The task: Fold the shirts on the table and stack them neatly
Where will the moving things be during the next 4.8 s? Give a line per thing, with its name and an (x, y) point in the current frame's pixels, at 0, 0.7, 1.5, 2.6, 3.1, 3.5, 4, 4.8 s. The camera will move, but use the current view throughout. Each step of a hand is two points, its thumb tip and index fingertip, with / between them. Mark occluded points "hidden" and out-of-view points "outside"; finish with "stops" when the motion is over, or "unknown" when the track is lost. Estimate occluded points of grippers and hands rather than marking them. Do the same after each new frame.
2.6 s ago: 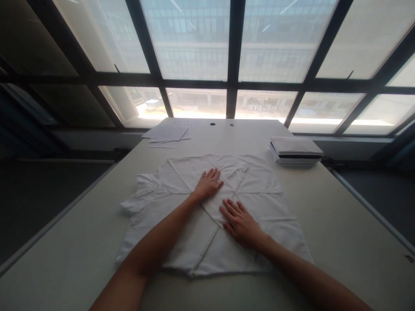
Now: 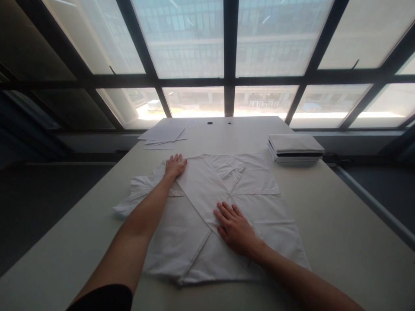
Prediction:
left hand: (186, 160)/(180, 155) (209, 166)/(207, 159) (220, 198)/(224, 186) (218, 198)/(221, 183) (208, 187)/(209, 177) (207, 187)/(208, 177) (207, 190)/(209, 179) (168, 210)/(172, 201)

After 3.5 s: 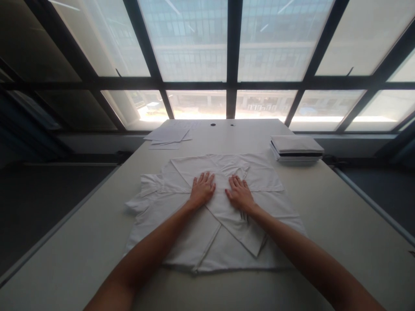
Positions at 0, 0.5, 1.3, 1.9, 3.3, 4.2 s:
left hand: (215, 184)/(215, 175) (214, 187)/(216, 177) (179, 205)/(182, 196) (139, 197)/(128, 192) (154, 183)/(155, 177) (172, 186)/(172, 184)

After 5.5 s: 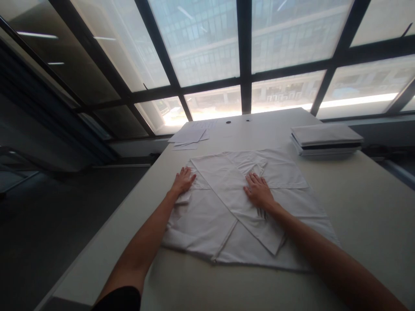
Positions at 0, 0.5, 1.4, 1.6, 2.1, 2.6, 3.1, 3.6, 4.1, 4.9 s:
left hand: (194, 174)/(191, 169) (196, 188)/(195, 178) (200, 192)/(199, 182) (198, 189)/(200, 181) (195, 190)/(193, 181) (191, 186)/(192, 179) (191, 188)/(189, 180) (195, 186)/(197, 179) (197, 189)/(196, 180) (193, 184)/(190, 177)

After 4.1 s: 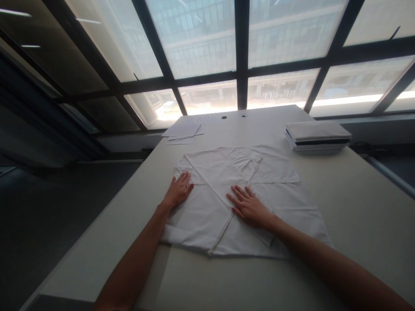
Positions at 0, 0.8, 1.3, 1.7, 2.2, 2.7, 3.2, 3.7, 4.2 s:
left hand: (192, 184)/(191, 175) (188, 180)/(184, 173) (191, 176)/(188, 169) (192, 194)/(193, 183) (190, 205)/(192, 191) (180, 224)/(186, 206) (174, 247)/(180, 220) (163, 233)/(181, 226) (161, 231)/(165, 227)

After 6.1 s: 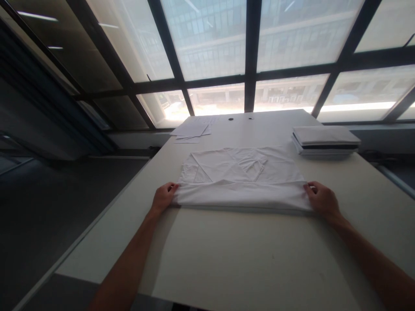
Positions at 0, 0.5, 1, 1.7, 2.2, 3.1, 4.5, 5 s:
left hand: (179, 185)/(178, 189) (178, 185)/(177, 187) (236, 191)/(240, 179) (240, 192)/(241, 181) (247, 198)/(251, 187) (254, 211)/(260, 197) (222, 196)/(226, 184) (220, 200)/(224, 187)
right hand: (305, 186)/(305, 186) (305, 187)/(308, 183) (242, 186)/(240, 176) (267, 189)/(272, 179) (288, 193)/(291, 181) (271, 201)/(268, 188) unknown

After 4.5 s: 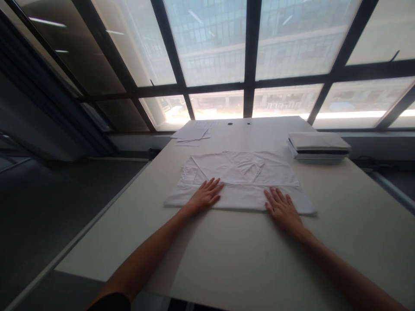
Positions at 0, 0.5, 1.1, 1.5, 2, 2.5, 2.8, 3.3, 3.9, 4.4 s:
white shirt: (239, 182) (239, 182) (239, 182) (240, 179) (240, 175) (242, 172) (242, 182) (241, 188) (241, 190) (240, 191)
left hand: (221, 197)/(224, 185) (219, 201)/(222, 189) (210, 166)/(211, 160) (208, 158)/(208, 156) (207, 158)/(205, 156) (202, 157)/(204, 157) (198, 169)/(203, 169) (197, 178)/(202, 177) (180, 174)/(182, 164) (184, 169)/(182, 165)

